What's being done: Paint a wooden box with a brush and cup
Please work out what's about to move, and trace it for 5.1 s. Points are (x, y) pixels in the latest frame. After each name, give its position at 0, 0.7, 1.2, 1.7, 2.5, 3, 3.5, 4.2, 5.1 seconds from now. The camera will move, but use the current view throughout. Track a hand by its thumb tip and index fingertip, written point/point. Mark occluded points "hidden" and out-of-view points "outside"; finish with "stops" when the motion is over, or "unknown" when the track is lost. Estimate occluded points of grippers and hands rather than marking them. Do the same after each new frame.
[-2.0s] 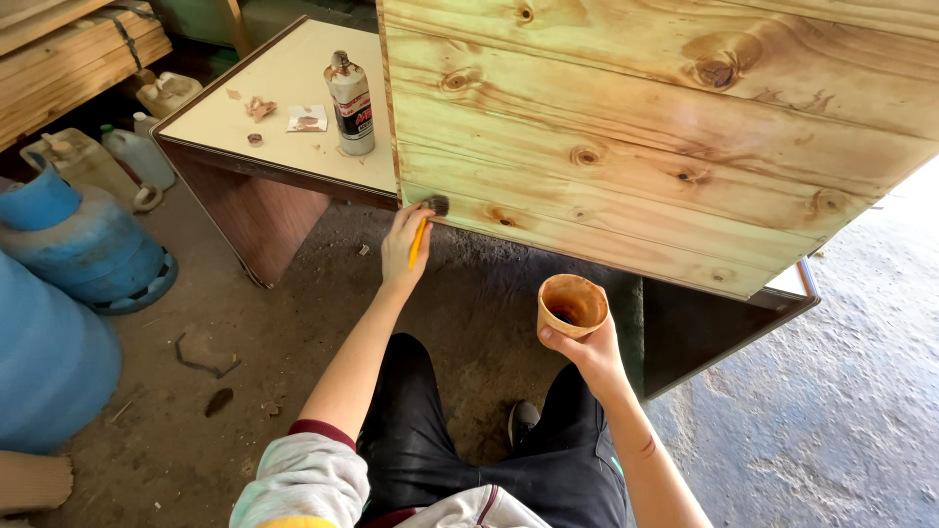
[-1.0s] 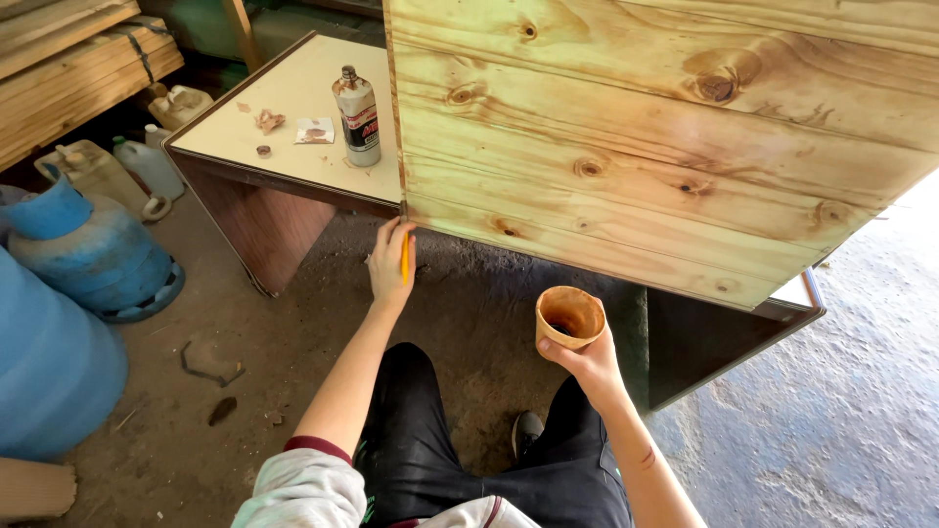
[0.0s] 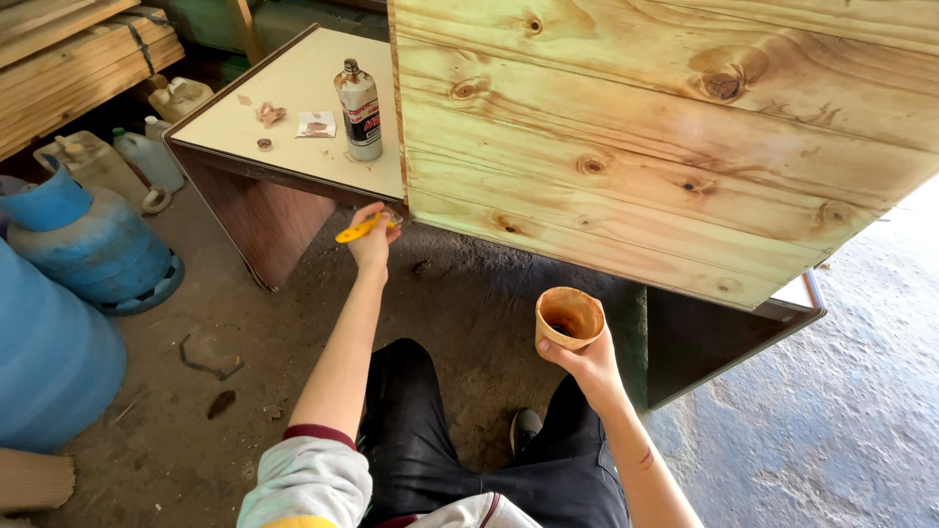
yellow-handled paintbrush: (370, 226) (346, 168) (373, 223) (375, 246) (463, 251) (474, 254) (421, 241) (414, 248) (494, 268)
left hand: (386, 212)/(381, 205) (353, 155)/(349, 146) (381, 213)/(377, 203) (387, 234)/(377, 222) (474, 247)/(476, 240) (481, 254)/(485, 243) (426, 240)/(429, 226) (420, 239)/(419, 226) (507, 265)/(512, 253)

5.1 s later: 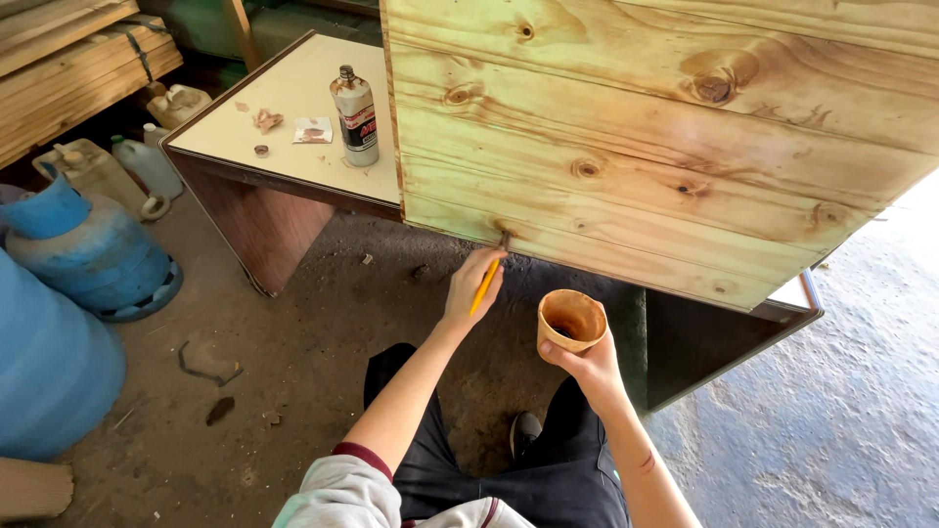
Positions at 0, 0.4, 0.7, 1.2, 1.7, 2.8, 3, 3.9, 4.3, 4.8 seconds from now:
yellow-handled paintbrush: (491, 270) (479, 258) (451, 249) (416, 247) (432, 248) (518, 273) (497, 266) (422, 241) (411, 234) (468, 246)
left hand: (504, 267)/(509, 255) (487, 257)/(494, 243) (457, 248)/(462, 234) (422, 244)/(424, 230) (440, 244)/(441, 230) (527, 274)/(535, 259) (507, 265)/(514, 253) (428, 238)/(429, 223) (421, 233)/(420, 218) (478, 241)/(479, 228)

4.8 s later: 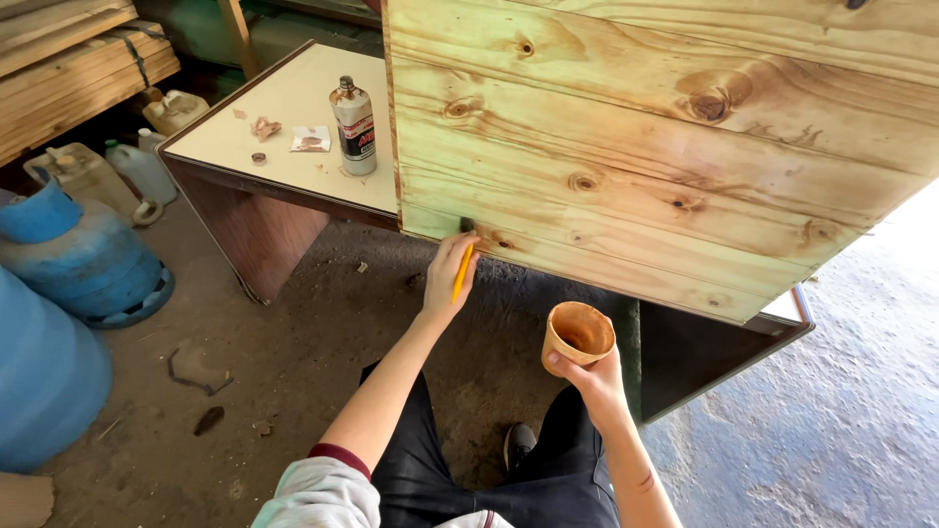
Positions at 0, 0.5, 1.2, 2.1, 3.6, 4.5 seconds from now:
yellow-handled paintbrush: (467, 255) (449, 228) (536, 323) (528, 320) (497, 301) (405, 254)
paper cup of wood stain: (578, 336) (557, 333) (534, 356) (533, 358) (552, 352) (552, 357)
left hand: (476, 251)/(478, 238) (477, 231)/(468, 210) (545, 350)/(521, 343) (541, 330)/(524, 325) (518, 317)/(504, 291) (419, 246)/(412, 227)
right hand: (544, 356)/(575, 316) (525, 356)/(553, 317) (499, 381)/(528, 327) (504, 384)/(532, 329) (521, 375)/(555, 326) (522, 379)/(552, 335)

